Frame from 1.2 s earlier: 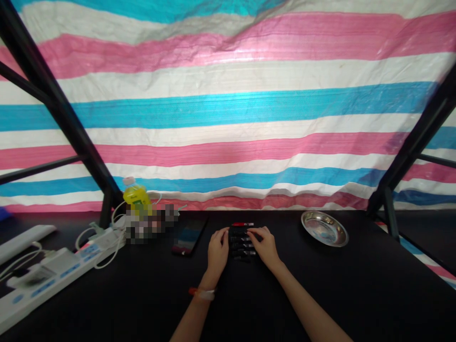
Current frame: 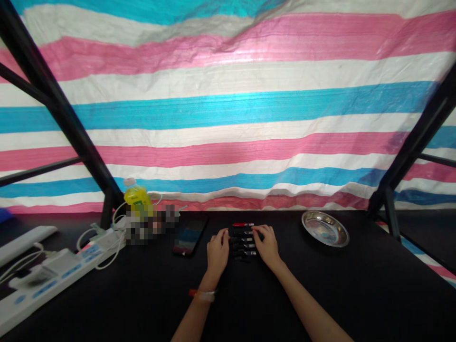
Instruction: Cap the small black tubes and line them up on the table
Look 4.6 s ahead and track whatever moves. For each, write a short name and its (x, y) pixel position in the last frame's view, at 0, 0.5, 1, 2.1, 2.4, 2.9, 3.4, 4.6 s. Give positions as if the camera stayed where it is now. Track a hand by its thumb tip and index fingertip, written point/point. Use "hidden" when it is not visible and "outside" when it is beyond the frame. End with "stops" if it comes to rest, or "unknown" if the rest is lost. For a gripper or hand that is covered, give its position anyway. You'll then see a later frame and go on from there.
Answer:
left hand: (226, 233)/(229, 230) (227, 232)/(230, 229) (225, 230)/(228, 229) (233, 233)/(227, 219) (230, 225)/(229, 222) (236, 226)/(236, 225) (234, 225)/(235, 225) (238, 227)/(239, 219)
right hand: (255, 230)/(250, 229) (255, 224)/(255, 219) (256, 221)/(255, 222) (254, 221)/(252, 221) (255, 221)/(253, 221) (253, 224)/(249, 223) (254, 223)/(250, 222) (261, 220)/(256, 222)

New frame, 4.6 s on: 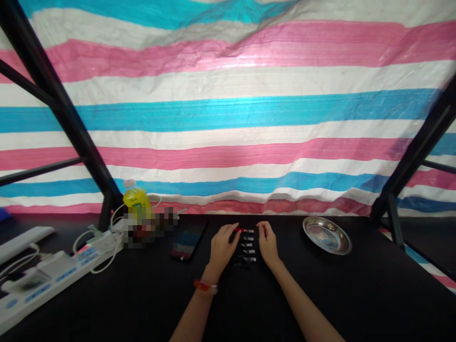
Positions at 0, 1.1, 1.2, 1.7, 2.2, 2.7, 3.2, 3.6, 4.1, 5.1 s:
left hand: (239, 232)/(240, 224) (246, 240)/(249, 237) (246, 239)/(249, 238) (244, 236)/(247, 235) (233, 229)/(235, 228) (235, 231)/(237, 229) (234, 232)/(237, 228) (234, 230)/(235, 227) (233, 229)/(235, 227) (221, 222)/(225, 225)
right hand: (261, 225)/(257, 227) (249, 237)/(245, 234) (248, 236)/(246, 234) (255, 232)/(251, 231) (255, 226)/(254, 227) (253, 228)/(250, 228) (252, 230)/(249, 228) (251, 232)/(247, 232) (253, 228)/(249, 230) (269, 226)/(265, 230)

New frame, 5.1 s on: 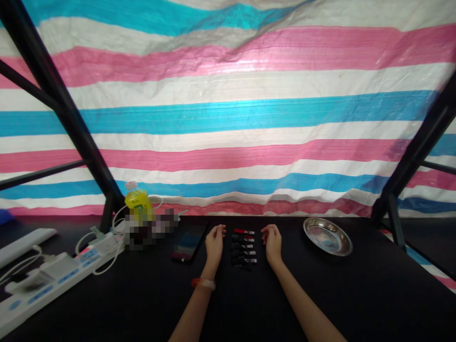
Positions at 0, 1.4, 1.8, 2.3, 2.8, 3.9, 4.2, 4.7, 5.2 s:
left hand: (222, 223)/(226, 227) (222, 224)/(226, 227) (222, 224)/(226, 227) (222, 223)/(226, 227) (213, 226)/(218, 229) (240, 255)/(237, 267) (241, 255)/(238, 262) (241, 268)/(239, 265) (240, 271)/(238, 269)
right hand: (269, 227)/(266, 231) (268, 231)/(266, 237) (268, 230)/(266, 236) (267, 229)/(265, 235) (268, 235)/(267, 242) (250, 273)/(245, 271) (251, 271)/(248, 272) stops

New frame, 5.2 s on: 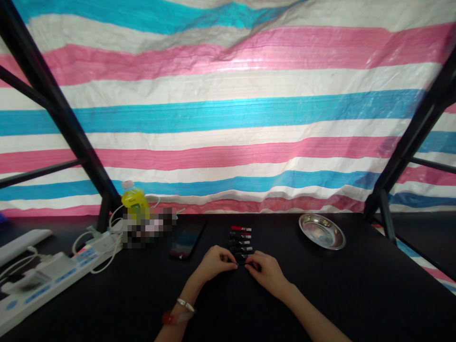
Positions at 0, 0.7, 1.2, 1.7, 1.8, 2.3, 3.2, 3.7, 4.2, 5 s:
left hand: (237, 267)/(236, 265) (240, 259)/(236, 261) (242, 262)/(240, 263) (240, 255)/(238, 257) (240, 254)/(238, 256) (240, 256)/(238, 254) (244, 262)/(243, 258) (244, 263)/(240, 254) (240, 266)/(239, 258) (240, 267)/(239, 263)
right hand: (249, 266)/(246, 267) (249, 259)/(246, 260) (248, 261)/(244, 263) (251, 257)/(248, 256) (251, 256)/(248, 255) (250, 257)/(247, 256) (245, 265)/(242, 258) (250, 259)/(244, 251) (253, 254)/(249, 249) (254, 253)/(249, 248)

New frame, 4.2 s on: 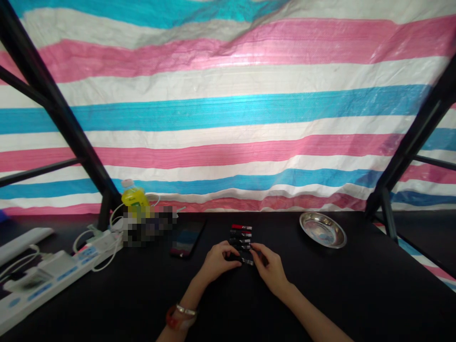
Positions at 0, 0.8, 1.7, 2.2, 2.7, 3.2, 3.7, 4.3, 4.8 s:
black tube with silver end: (243, 259) (242, 260) (241, 248) (241, 247) (242, 251) (239, 246) (211, 232) (215, 232) (229, 242)
left hand: (241, 264)/(239, 257) (240, 266)/(239, 261) (240, 251)/(237, 248) (238, 250)/(236, 246) (242, 252)/(242, 254) (237, 246)/(238, 249) (211, 228)/(215, 231) (215, 230)/(218, 231) (230, 242)/(231, 243)
right hand: (253, 252)/(249, 247) (254, 251)/(250, 246) (254, 253)/(249, 247) (255, 251)/(249, 246) (257, 252)/(251, 243) (251, 260)/(247, 239) (255, 253)/(252, 237) (253, 255)/(249, 240) (253, 254)/(249, 241)

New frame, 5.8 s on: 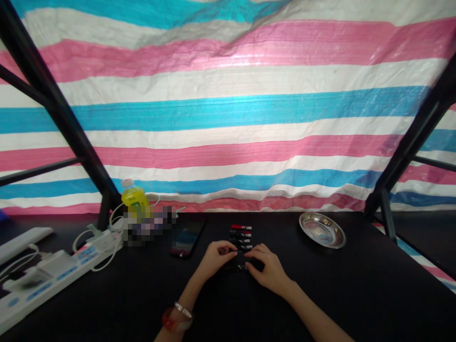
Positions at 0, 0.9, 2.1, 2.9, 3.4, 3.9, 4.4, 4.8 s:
right hand: (250, 263)/(245, 259) (253, 257)/(249, 256) (253, 254)/(249, 254) (252, 255)/(246, 251) (250, 258)/(244, 253) (251, 255)/(247, 253) (253, 254)/(249, 250) (250, 257)/(246, 255)

